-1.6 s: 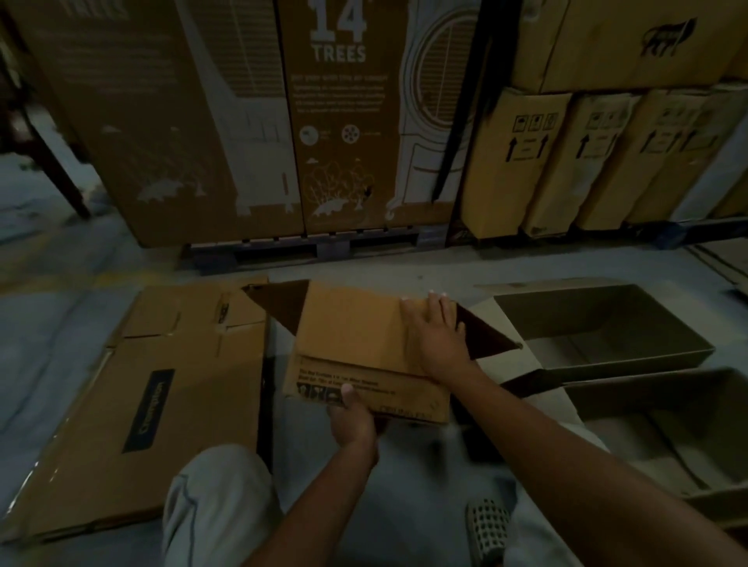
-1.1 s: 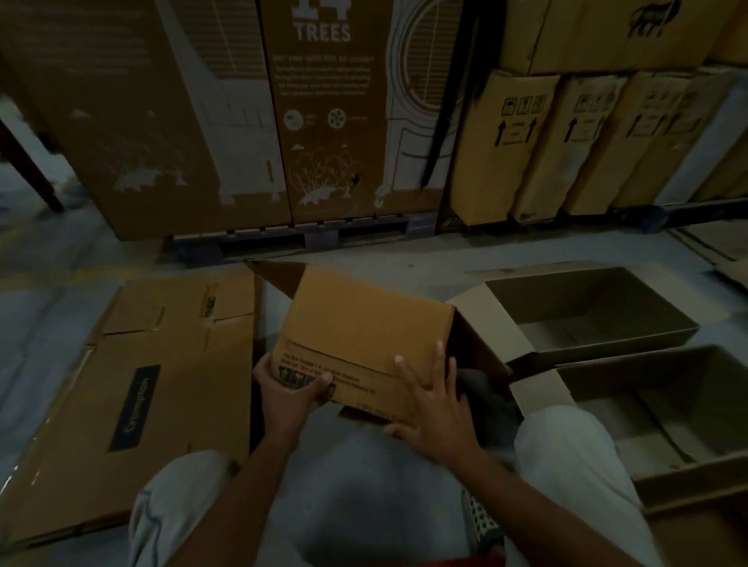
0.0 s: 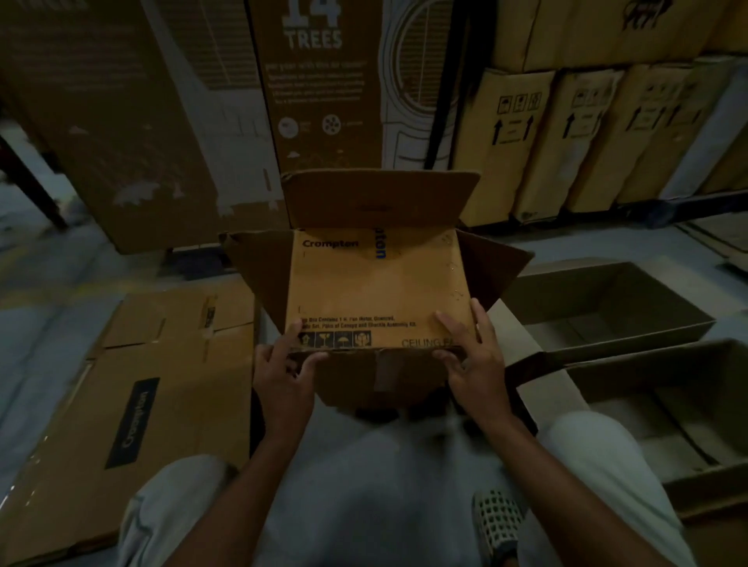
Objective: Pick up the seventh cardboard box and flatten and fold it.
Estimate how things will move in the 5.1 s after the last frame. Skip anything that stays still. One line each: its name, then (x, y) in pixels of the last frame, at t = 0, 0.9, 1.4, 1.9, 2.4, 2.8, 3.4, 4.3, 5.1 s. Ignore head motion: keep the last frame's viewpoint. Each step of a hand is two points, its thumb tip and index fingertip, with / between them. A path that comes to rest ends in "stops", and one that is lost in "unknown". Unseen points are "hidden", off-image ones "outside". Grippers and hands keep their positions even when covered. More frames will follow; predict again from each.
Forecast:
brown Crompton cardboard box: (376, 304) (373, 259) (375, 278) (371, 333) (375, 355) (378, 343) (376, 380) (372, 373) (392, 374)
left hand: (325, 355)/(301, 319) (336, 279)/(301, 258) (339, 280)/(318, 270) (321, 282)/(306, 288) (355, 350)/(327, 340) (337, 344)/(325, 340) (368, 455)/(338, 403) (366, 437)/(333, 405) (376, 440)/(336, 408)
right hand: (437, 354)/(438, 312) (411, 289)/(448, 259) (410, 283)/(436, 279) (416, 278)/(435, 282) (411, 381)/(438, 366) (408, 375)/(439, 354) (410, 419)/(418, 378) (415, 411)/(427, 409) (462, 422)/(452, 435)

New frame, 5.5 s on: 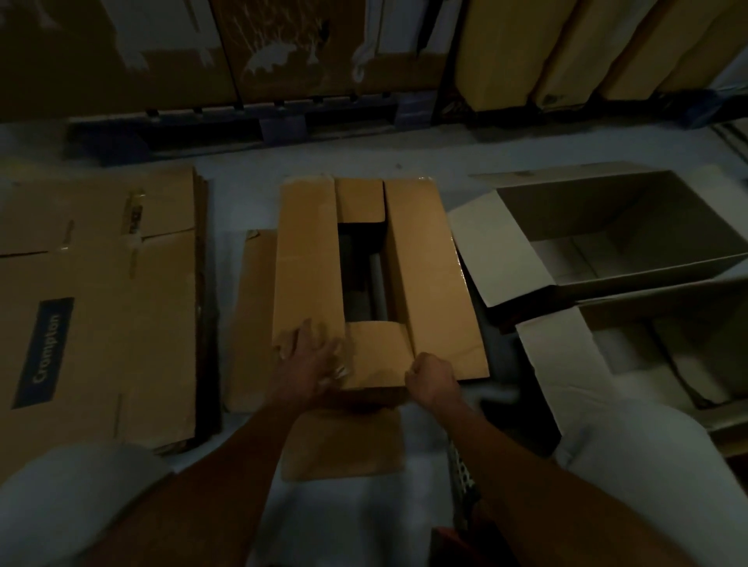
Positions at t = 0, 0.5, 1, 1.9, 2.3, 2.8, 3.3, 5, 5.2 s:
brown Crompton cardboard box: (365, 310) (340, 313) (336, 303) (334, 316) (332, 310) (342, 340) (338, 339) (337, 316) (333, 318)
left hand: (332, 380)/(337, 335) (280, 363)/(263, 335) (298, 327)/(278, 311) (270, 385)/(276, 380) (281, 395)/(275, 377) (303, 449)/(283, 417) (288, 360)/(264, 341) (296, 357)/(288, 338) (293, 352)/(277, 336)
right hand: (410, 374)/(415, 374) (396, 401)/(406, 390) (389, 401)/(403, 373) (405, 388)/(403, 398) (390, 439)/(393, 388) (396, 438)/(418, 401) (392, 403)/(431, 359) (331, 244)/(345, 214) (378, 340)/(401, 312)

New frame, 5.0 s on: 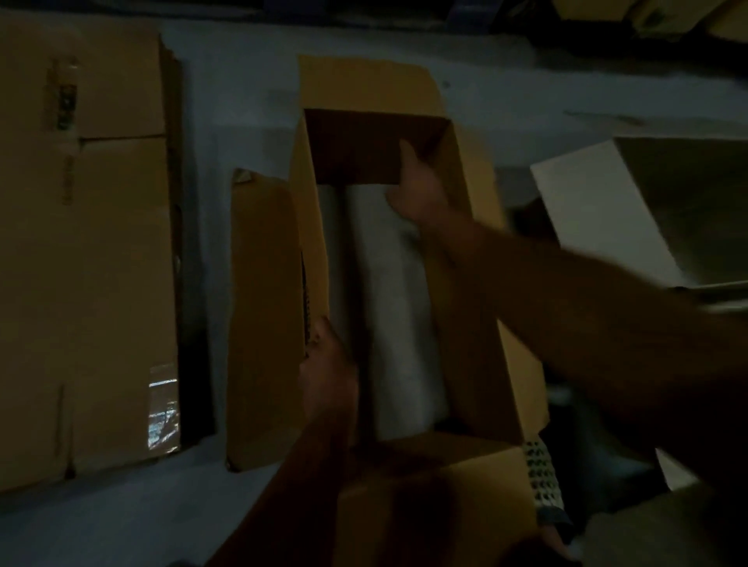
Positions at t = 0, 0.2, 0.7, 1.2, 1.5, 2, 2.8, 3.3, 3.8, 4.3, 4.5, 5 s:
brown Crompton cardboard box: (392, 298) (390, 303) (423, 331) (575, 495) hidden hidden hidden hidden hidden outside outside outside
left hand: (333, 353)/(322, 324) (331, 347)/(305, 321) (368, 441)/(346, 383) outside/(662, 458) unknown
right hand: (388, 190)/(411, 145) (456, 343)/(488, 306) (535, 421)/(508, 420) outside unknown

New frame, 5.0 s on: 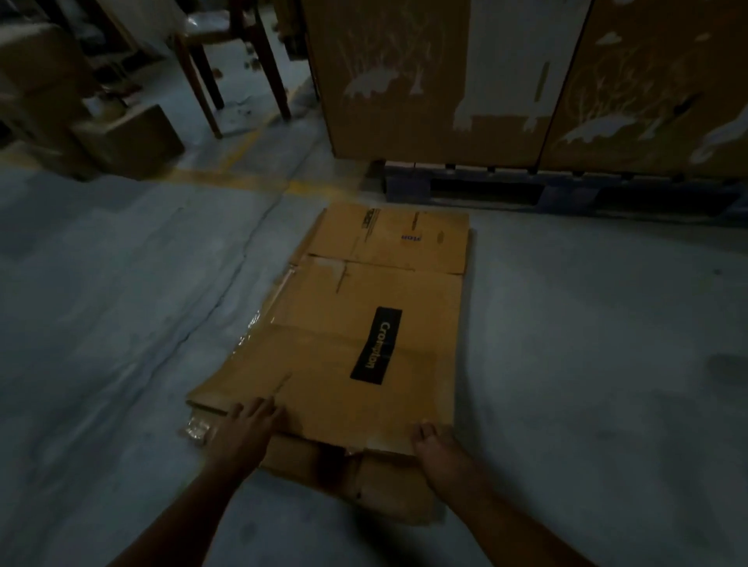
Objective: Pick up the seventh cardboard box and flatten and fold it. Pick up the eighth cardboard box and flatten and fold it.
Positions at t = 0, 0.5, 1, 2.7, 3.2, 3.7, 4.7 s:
left hand: (250, 445)/(267, 430) (280, 483)/(295, 440) (318, 482)/(308, 443) unknown
right hand: (440, 452)/(419, 417) (407, 512)/(403, 503) (400, 522)/(403, 476) unknown

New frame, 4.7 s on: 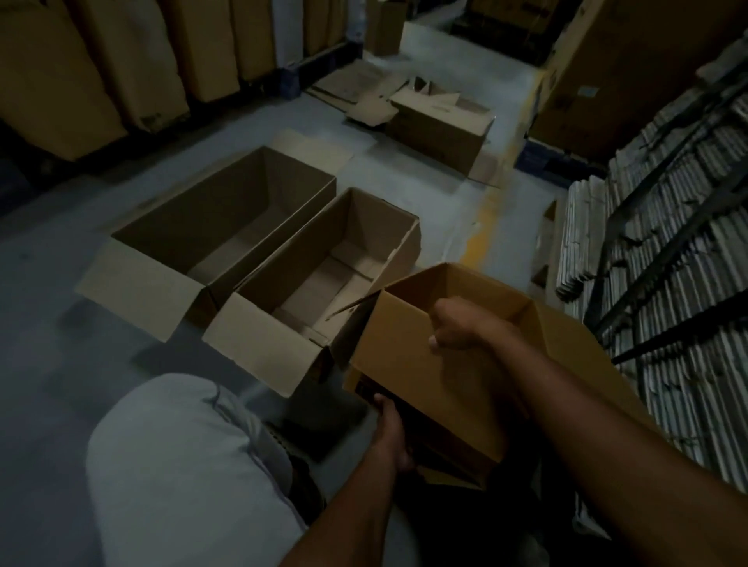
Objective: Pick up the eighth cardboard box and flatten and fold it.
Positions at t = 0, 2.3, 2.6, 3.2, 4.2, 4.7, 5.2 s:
brown Crompton cardboard box: (473, 368) hidden hidden hidden outside outside outside
left hand: (381, 381)/(413, 410) outside outside outside outside outside outside

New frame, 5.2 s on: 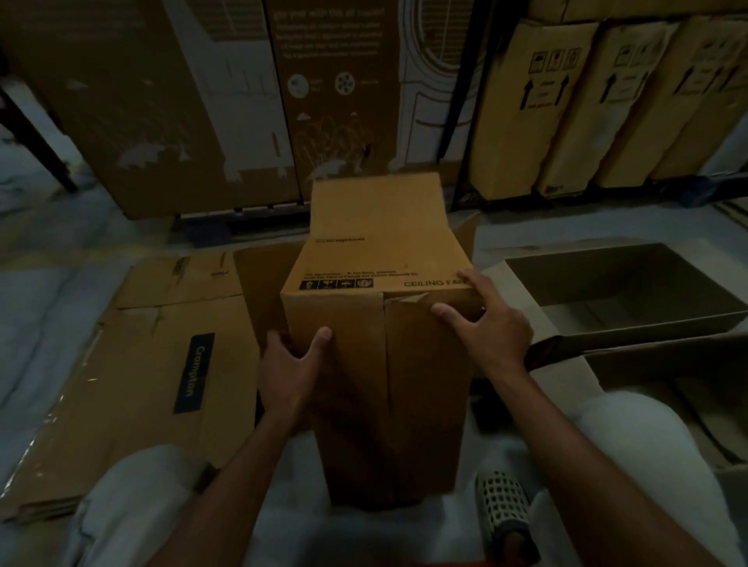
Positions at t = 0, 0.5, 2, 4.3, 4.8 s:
brown Crompton cardboard box: (380, 339) (363, 345) (374, 349) (373, 346) (379, 346)
left hand: (325, 327)/(294, 330) (329, 353)/(294, 337) (367, 449)/(333, 389) unknown
right hand: (435, 304)/(463, 268) (420, 362)/(440, 342) (398, 439)/(425, 383) (436, 436)/(445, 426) (431, 418)/(447, 412)

